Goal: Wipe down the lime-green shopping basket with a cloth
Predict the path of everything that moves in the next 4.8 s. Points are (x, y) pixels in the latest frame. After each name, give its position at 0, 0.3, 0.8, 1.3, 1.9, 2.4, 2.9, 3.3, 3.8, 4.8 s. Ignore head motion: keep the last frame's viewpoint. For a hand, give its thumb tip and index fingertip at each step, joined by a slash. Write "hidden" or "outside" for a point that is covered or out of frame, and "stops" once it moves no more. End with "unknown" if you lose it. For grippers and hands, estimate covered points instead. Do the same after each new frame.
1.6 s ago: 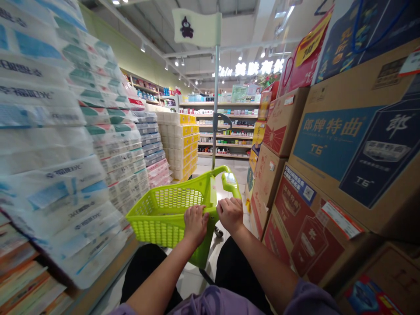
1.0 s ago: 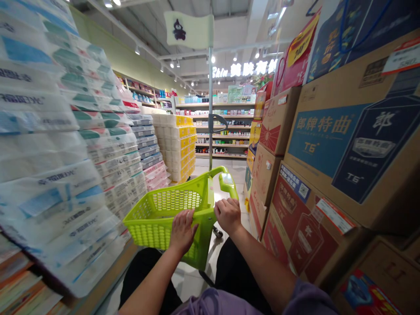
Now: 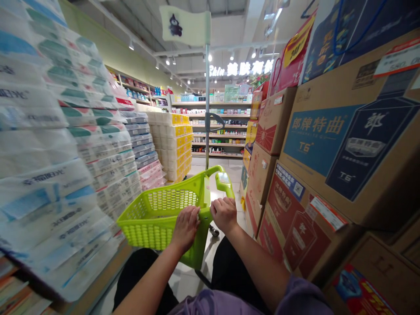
left hand: (196, 221)/(198, 210) (168, 222)/(168, 214) (196, 221)/(195, 209) (194, 218)/(193, 208) (175, 218)/(176, 213) (173, 220)/(174, 215) (184, 217)/(185, 210) (212, 222)/(209, 206) (167, 222)/(166, 216) (199, 204)/(200, 190)
right hand: (213, 202)/(215, 209) (213, 203)/(214, 209) (213, 203)/(215, 210) (212, 203)/(214, 210) (213, 203)/(214, 210) (213, 204)/(214, 211) (212, 203)/(213, 210) (212, 204)/(214, 211) (211, 204)/(213, 211) (204, 212)/(205, 203)

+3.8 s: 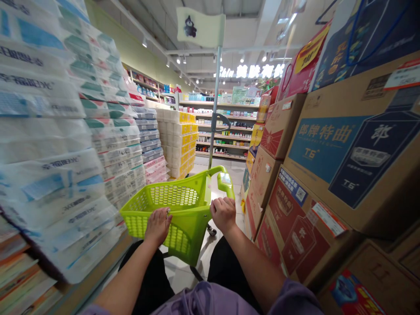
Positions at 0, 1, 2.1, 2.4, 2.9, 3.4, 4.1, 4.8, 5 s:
lime-green shopping basket cart with flag pole: (176, 208) (174, 210) (177, 206) (177, 204) (178, 203) (187, 202) (204, 198) (207, 203) (207, 203)
small grey-white cloth: hidden (209, 207) (192, 213) (194, 217) (200, 215) (178, 224) (210, 199) (226, 198) (216, 202)
left hand: (169, 216)/(169, 210) (202, 201)/(203, 187) (185, 204)/(190, 213) (183, 202)/(186, 214) (175, 199)/(177, 212) (167, 196)/(170, 211) (209, 202)/(200, 207) (194, 197)/(189, 205) (194, 198)/(189, 205)
right hand: (214, 202)/(215, 209) (206, 208)/(208, 200) (195, 217)/(199, 213) (199, 216)/(200, 214) (205, 215)/(202, 213) (185, 230)/(179, 223) (213, 200)/(208, 196) (228, 200)/(223, 195) (218, 204)/(214, 195)

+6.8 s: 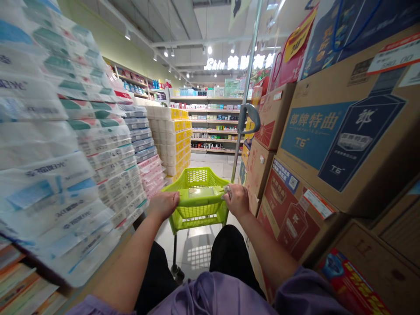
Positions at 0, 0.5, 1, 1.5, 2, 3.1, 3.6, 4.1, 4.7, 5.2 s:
lime-green shopping basket cart with flag pole: (198, 198) (194, 199) (192, 198) (184, 195) (182, 195) (191, 195) (197, 195) (198, 195) (199, 195) (195, 197)
small grey-white cloth: (226, 191) (230, 193) (221, 192) (208, 195) (199, 202) (200, 200) (212, 195) (201, 198) (214, 197) (224, 196)
left hand: (178, 194)/(174, 202) (171, 195)/(167, 204) (164, 189)/(165, 185) (198, 195)/(196, 200) (195, 198)/(194, 203) (190, 187)/(188, 192) (185, 190)/(183, 196) (189, 190)/(185, 196) (191, 191)/(187, 199) (186, 194)/(181, 200)
right hand: (228, 194)/(226, 189) (231, 195)/(227, 190) (223, 194)/(220, 194) (212, 197)/(206, 195) (201, 204)/(195, 201) (201, 204)/(198, 193) (213, 194)/(210, 187) (202, 199)/(198, 191) (191, 202)/(187, 194) (223, 197)/(220, 190)

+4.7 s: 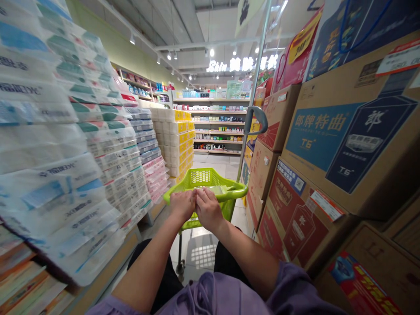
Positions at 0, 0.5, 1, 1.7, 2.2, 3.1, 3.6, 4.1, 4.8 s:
lime-green shopping basket cart with flag pole: (204, 195) (201, 197) (200, 197) (200, 197) (203, 199) (198, 199) stops
small grey-white cloth: (219, 197) (229, 197) (216, 194) (192, 196) (197, 201) (178, 200) (172, 197) (175, 196) (178, 194)
left hand: (196, 191)/(193, 199) (191, 194)/(186, 201) (191, 193)/(187, 200) (193, 200)/(192, 187) (192, 202)/(196, 194) (178, 197)/(176, 201) (170, 198)/(169, 199) (182, 195)/(179, 194) (176, 192)/(176, 191)
right hand: (197, 202)/(192, 195) (228, 198)/(225, 191) (217, 195)/(216, 189) (195, 190)/(191, 180) (223, 188)/(221, 194) (216, 191)/(215, 195) (212, 193)/(212, 193) (209, 193)/(209, 194) (216, 194)/(215, 200)

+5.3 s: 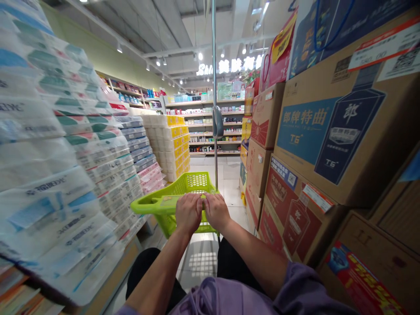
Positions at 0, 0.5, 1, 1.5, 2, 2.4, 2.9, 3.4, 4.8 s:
lime-green shopping basket cart with flag pole: (185, 201) (183, 200) (184, 202) (179, 201) (181, 202) (185, 204) (188, 205) (190, 207) (194, 208)
small grey-white cloth: (201, 200) (197, 208) (204, 205) (199, 209) (180, 220) (183, 217) (185, 214) (181, 217) (188, 227)
left hand: (201, 200)/(203, 196) (191, 198)/(195, 194) (196, 201)/(198, 202) (189, 200)/(192, 205) (161, 204)/(168, 212) (149, 204)/(144, 196) unknown
right hand: (205, 201)/(203, 196) (199, 206)/(200, 203) (209, 204)/(202, 200) (202, 209)/(195, 204) (184, 220)/(175, 216) (165, 235)/(155, 222) (191, 216)/(182, 211) (187, 219)/(179, 212) (192, 232)/(191, 228)

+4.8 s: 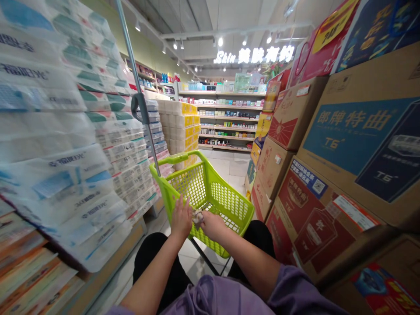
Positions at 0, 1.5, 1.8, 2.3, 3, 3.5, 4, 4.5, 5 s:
small grey-white cloth: (198, 218) hidden (178, 205) (192, 209) (194, 205) (190, 210) (184, 210) (189, 208) (193, 206)
right hand: (202, 224)/(200, 219) (208, 221)/(199, 205) (198, 213)/(196, 201) (207, 218)/(200, 205) (206, 221)/(200, 205) (204, 225)/(198, 209) stops

